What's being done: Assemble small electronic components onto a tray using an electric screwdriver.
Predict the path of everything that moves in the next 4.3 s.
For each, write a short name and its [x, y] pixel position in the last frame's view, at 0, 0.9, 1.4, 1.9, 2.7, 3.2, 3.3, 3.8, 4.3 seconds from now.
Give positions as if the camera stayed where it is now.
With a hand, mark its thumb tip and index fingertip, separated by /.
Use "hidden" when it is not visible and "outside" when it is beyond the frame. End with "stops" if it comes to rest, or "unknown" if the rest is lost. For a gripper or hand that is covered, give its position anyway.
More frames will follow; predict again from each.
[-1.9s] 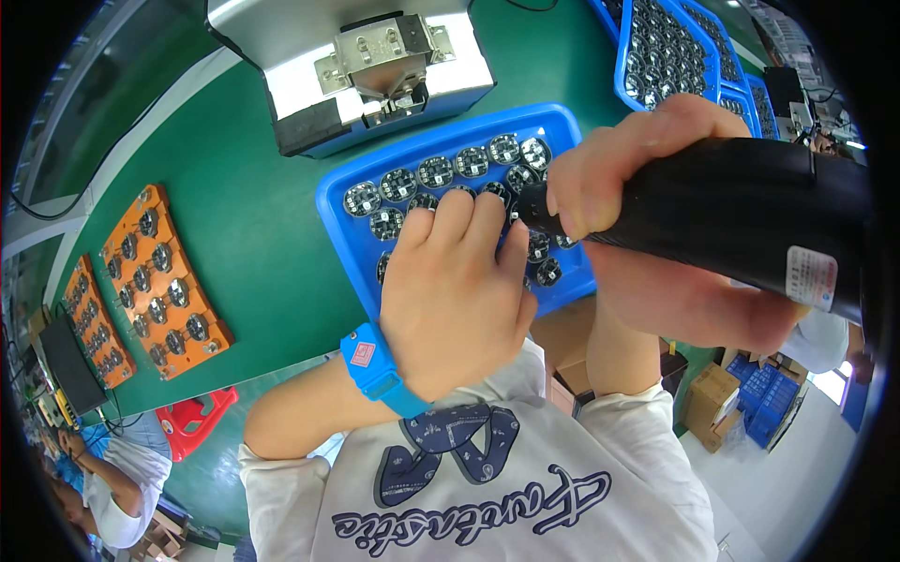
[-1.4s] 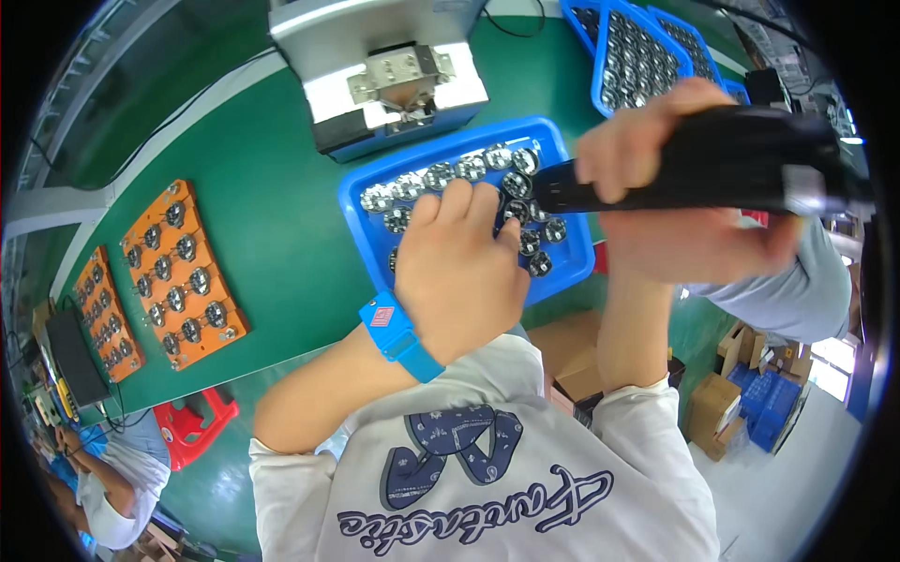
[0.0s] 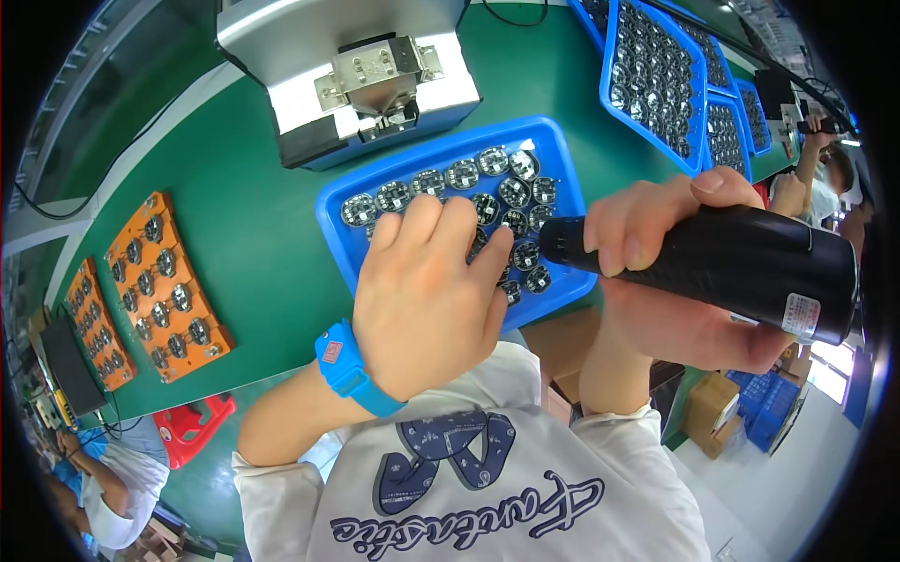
black electric screwdriver: [710, 260] [687, 290] [762, 83] outside [740, 213] [721, 199] [720, 194] [759, 207] outside
left hand: [483, 296]/[497, 243] [500, 270]/[491, 251] [503, 287]/[506, 243] [467, 316]/[493, 273] [523, 292]/[537, 244] [526, 256]/[520, 232] [529, 248]/[519, 235] [529, 269]/[535, 224] [484, 319]/[510, 276]
right hand: [796, 371]/[713, 157] [727, 442]/[648, 207] unknown

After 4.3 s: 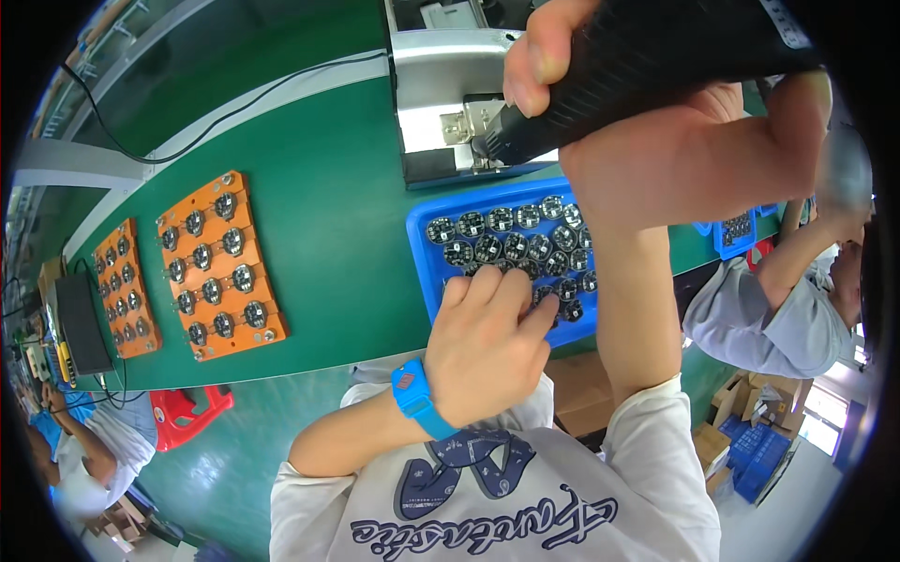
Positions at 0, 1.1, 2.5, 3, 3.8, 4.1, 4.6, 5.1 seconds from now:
black electric screwdriver: [640, 59] [719, 285] [738, 308] [696, 279] [601, 108] [599, 343] [573, 361] [562, 348]
left hand: [528, 337]/[554, 303] [539, 283]/[558, 267] [519, 265]/[543, 260] [429, 369]/[458, 321] [429, 366]/[458, 320] [429, 377]/[467, 327] [439, 366]/[474, 315] [436, 367]/[473, 314]
right hand: [836, 180]/outside [777, 347]/[709, 213] [806, 315]/[794, 244] [796, 288]/[799, 192] outside [656, 359]/[701, 292] [587, 363]/[622, 311] [571, 348]/[598, 296]

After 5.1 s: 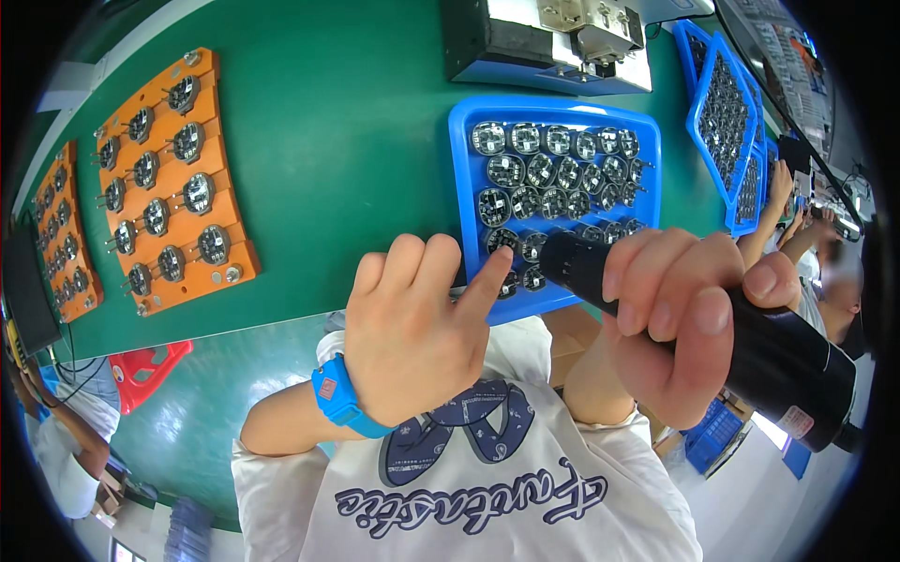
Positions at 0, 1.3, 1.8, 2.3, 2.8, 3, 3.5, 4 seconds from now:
black electric screwdriver: [703, 320] [786, 85] [802, 263] [711, 347] [700, 338] [697, 344] [688, 385] [818, 182]
left hand: [451, 314]/[508, 251] [441, 303]/[497, 270] [410, 272]/[481, 226] [455, 257]/[496, 245] [445, 252]/[499, 243] [446, 251]/[501, 240] [463, 249]/[497, 238] [469, 260]/[478, 245]

